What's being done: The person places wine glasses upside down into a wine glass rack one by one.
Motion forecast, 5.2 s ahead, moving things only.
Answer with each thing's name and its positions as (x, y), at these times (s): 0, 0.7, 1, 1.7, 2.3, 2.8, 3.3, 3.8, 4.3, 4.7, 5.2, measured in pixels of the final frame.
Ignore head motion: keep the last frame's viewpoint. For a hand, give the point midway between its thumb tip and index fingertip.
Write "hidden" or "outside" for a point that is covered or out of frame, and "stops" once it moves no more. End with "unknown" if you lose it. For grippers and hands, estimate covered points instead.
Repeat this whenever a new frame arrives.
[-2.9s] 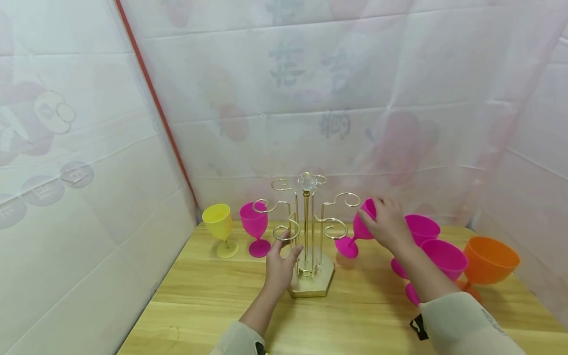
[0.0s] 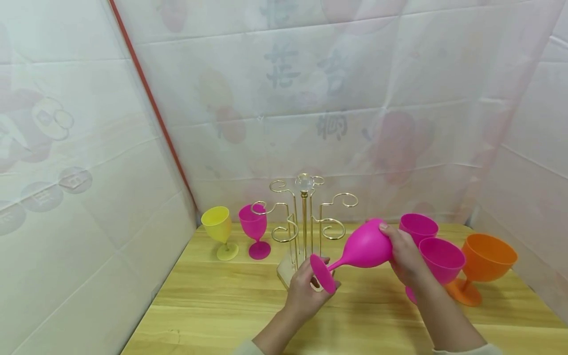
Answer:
pink plastic wine glass: (359, 250) (346, 262) (340, 267) (341, 263) (344, 261) (352, 265) (355, 260) (354, 246) (349, 240) stops
left hand: (341, 278) (345, 272) (346, 270) (349, 267) (353, 266) (360, 267) (358, 258) (354, 247) (348, 240) stops
right hand: (381, 226) (369, 240) (363, 245) (357, 249) (365, 250) (364, 261) (368, 256) (367, 240) (360, 232) (358, 230) (356, 229)

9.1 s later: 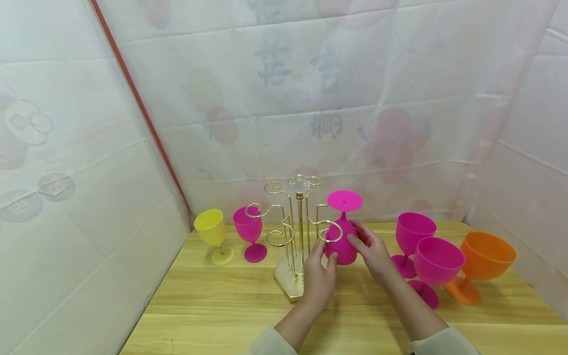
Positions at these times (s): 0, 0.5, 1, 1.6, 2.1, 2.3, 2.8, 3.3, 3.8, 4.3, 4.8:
left hand: (338, 244) (330, 252) (289, 246) (289, 249) (295, 258) (295, 259) (295, 259) (297, 258) (297, 258) (297, 256) (303, 254)
right hand: (355, 229) (355, 228) (356, 227) (358, 229) (358, 232) (354, 237) (320, 255) (310, 250) (310, 249) (313, 248) (321, 243)

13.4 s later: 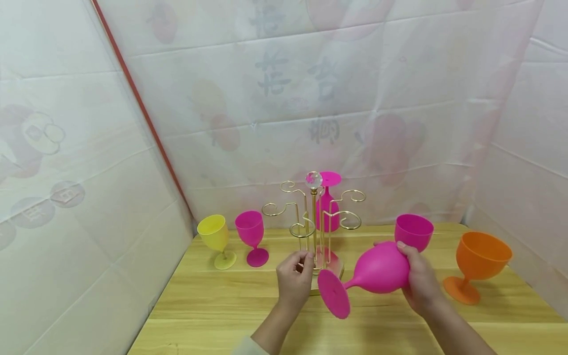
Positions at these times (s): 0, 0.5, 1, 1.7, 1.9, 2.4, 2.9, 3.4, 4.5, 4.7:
pink plastic wine glass: (373, 273) (352, 272) (349, 262) (345, 261) (342, 261) (337, 257) (337, 259) (340, 260) (370, 245) (372, 239)
left hand: (317, 260) (328, 260) (337, 264) (347, 268) (344, 265) (335, 258) (335, 258) (338, 259) (366, 244) (367, 239)
right hand: (397, 245) (379, 252) (372, 252) (364, 254) (364, 256) (363, 256) (350, 248) (348, 253) (384, 233) (386, 229)

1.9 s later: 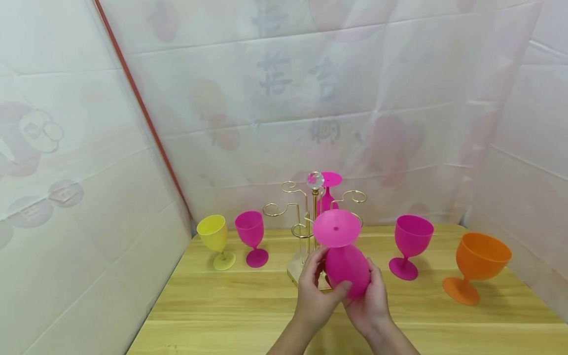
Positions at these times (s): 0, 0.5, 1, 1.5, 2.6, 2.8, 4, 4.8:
pink plastic wine glass: (344, 261) (339, 257) (339, 259) (342, 260) (372, 245) (373, 240) (355, 229) (354, 227)
left hand: (346, 265) (337, 258) (337, 259) (340, 260) (368, 245) (369, 240) (356, 236) (354, 237)
right hand: (365, 256) (365, 257) (352, 249) (350, 253) (386, 234) (387, 230) (366, 218) (365, 216)

